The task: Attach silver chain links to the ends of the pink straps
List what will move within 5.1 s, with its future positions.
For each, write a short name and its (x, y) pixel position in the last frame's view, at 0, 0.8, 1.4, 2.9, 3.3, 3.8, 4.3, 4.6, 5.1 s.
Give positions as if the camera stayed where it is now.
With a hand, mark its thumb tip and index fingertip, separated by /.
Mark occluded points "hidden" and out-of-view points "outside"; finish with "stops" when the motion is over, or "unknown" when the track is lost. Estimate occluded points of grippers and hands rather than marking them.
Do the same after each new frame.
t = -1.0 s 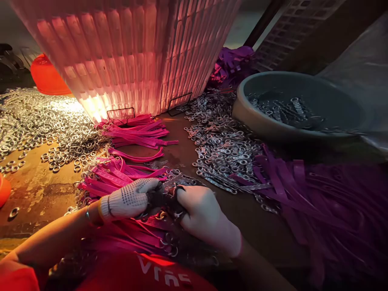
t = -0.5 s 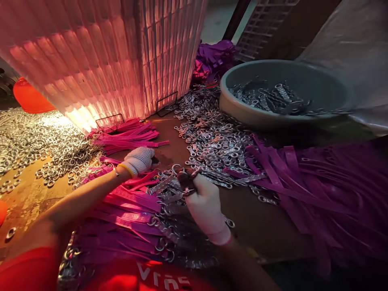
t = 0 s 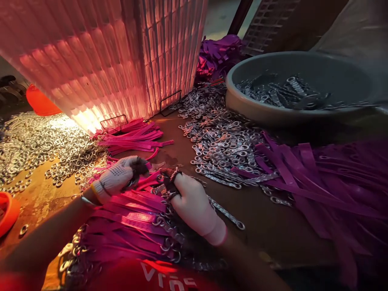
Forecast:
small dark pliers: (171, 186) (153, 192) (211, 195) (147, 199) (152, 191) (158, 199) (165, 207) (169, 213) (179, 190)
small dark pliers: (136, 174) (137, 197) (132, 192) (127, 205) (124, 204) (130, 211) (137, 218) (148, 206) (161, 179)
silver chain link: (162, 176) (147, 184) (165, 183) hidden hidden hidden hidden hidden hidden
pink strap: (144, 160) (129, 185) (132, 175) hidden hidden hidden hidden hidden hidden
silver chain link: hidden hidden (205, 182) (137, 193) (140, 185) (144, 195) (149, 207) (162, 200) (174, 178)
left hand: (148, 166)/(148, 171) (142, 191)/(142, 200) (142, 181)/(147, 180) (135, 183)/(139, 189) (130, 191)/(132, 201) (148, 200)/(146, 205) (141, 222)/(144, 223) (157, 208)/(155, 211) (176, 179)/(177, 175)
right hand: (177, 190)/(168, 189) (163, 198)/(156, 195) (206, 197)/(201, 193) (143, 198)/(129, 191) (149, 192)/(137, 179) unknown

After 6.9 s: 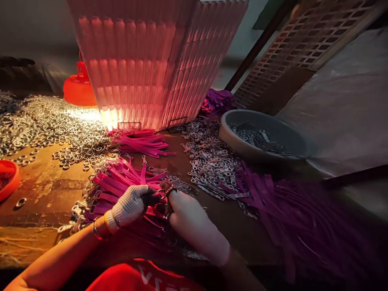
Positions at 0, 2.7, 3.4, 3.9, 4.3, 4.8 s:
small dark pliers: (169, 200) (170, 193) (174, 176) (175, 182) (168, 187) (167, 193)
small dark pliers: (150, 199) hidden (145, 189) (143, 193) (145, 194) (150, 193)
silver chain link: hidden (158, 194) (174, 163) (172, 171) (157, 182) (161, 186)
right hand: (175, 205)/(166, 200) (163, 191)/(156, 185) (166, 168)/(166, 166) (168, 176)/(163, 179) (163, 188)/(150, 178) (173, 194)/(166, 193)

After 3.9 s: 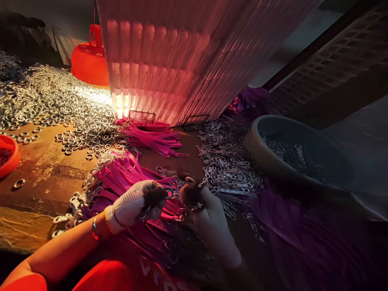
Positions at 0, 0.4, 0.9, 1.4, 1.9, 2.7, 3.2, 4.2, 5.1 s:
small dark pliers: (192, 198) (182, 203) (176, 203) (177, 200) (180, 198) (179, 197) (177, 182) (178, 191) (221, 184)
small dark pliers: (150, 205) (152, 206) (158, 204) (165, 193) hidden hidden (163, 176) (165, 187) (157, 178)
silver chain link: (189, 183) (170, 194) (173, 195) (180, 190) (184, 188) (186, 186) (184, 174) (185, 179) (194, 183)
bunch of pink straps: (154, 139) (154, 139) (154, 139) (154, 139) (160, 137) (160, 144) stops
pink strap: hidden hidden hidden hidden hidden (151, 154) (164, 155) (163, 174) (168, 174)
left hand: (167, 189)/(164, 201) (172, 195)/(169, 206) (173, 195)/(167, 202) (179, 185)/(171, 193) (155, 135)/(154, 132) (174, 166)/(173, 165) (180, 169)/(167, 181) (166, 186)/(167, 192) (172, 163)/(174, 175)
right hand: (183, 189)/(176, 190) (174, 202)/(161, 187) (183, 207)/(175, 204) (181, 203)/(177, 203) (186, 205)/(180, 200) (185, 204)/(177, 196) (184, 187)/(175, 184) (187, 197)/(178, 194) (223, 191)/(217, 189)

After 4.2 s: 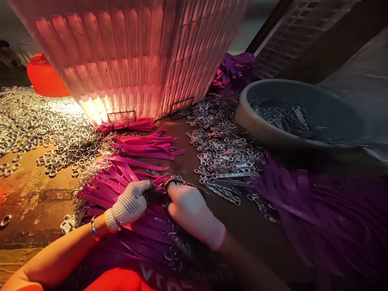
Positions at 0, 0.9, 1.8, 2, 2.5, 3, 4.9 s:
small dark pliers: (168, 194) (215, 174) (175, 198) (174, 204) (190, 195) (179, 188) (204, 182)
small dark pliers: (153, 194) (139, 189) (149, 207) (157, 205) (153, 187) (151, 173) (142, 187)
silver chain link: (170, 182) (179, 186) hidden hidden hidden hidden hidden
silver chain link: hidden (213, 171) (169, 198) (171, 198) (179, 184) (170, 172) (185, 184)
pink strap: hidden hidden hidden hidden (134, 163) (130, 163) (150, 184)
left hand: (153, 193)/(156, 199) (151, 169)/(158, 179) (166, 189)/(163, 203) (168, 204)/(160, 203) (163, 173)/(162, 173) (159, 172)/(157, 177) (157, 171)/(161, 179)
right hand: (179, 200)/(169, 198) (219, 181)/(213, 179) (175, 201)/(157, 190) (180, 209)/(175, 212) (186, 191)/(180, 193) (182, 192)/(171, 189) (207, 187)/(203, 186)

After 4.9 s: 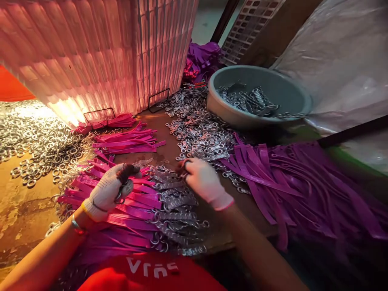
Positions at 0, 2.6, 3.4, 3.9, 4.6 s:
small dark pliers: (183, 170) (157, 193) (157, 193) (163, 178) (150, 183)
small dark pliers: (122, 184) hidden hidden hidden (134, 181)
silver chain link: (182, 165) (152, 183) (153, 183) (152, 167) (146, 174)
left hand: (135, 166)/(141, 173) (139, 132)/(135, 128) unknown
right hand: (186, 174)/(183, 174) (159, 191)/(157, 196) (160, 193)/(157, 197) (163, 180)/(156, 181) (156, 188)/(150, 188)

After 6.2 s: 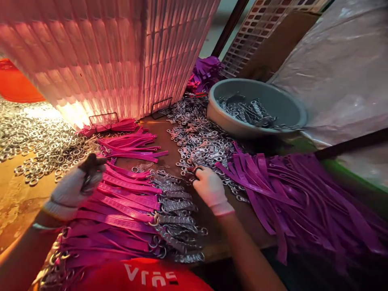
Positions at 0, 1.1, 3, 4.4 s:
small dark pliers: (194, 172) (160, 193) (175, 174) (145, 184)
small dark pliers: hidden (134, 194) hidden (135, 186)
silver chain link: (193, 168) (179, 176) (166, 172) (149, 173)
pink strap: hidden hidden (133, 151) (123, 168)
right hand: (193, 179)/(187, 176) (153, 187)/(145, 178) (177, 178)/(166, 170) (150, 192)/(146, 189)

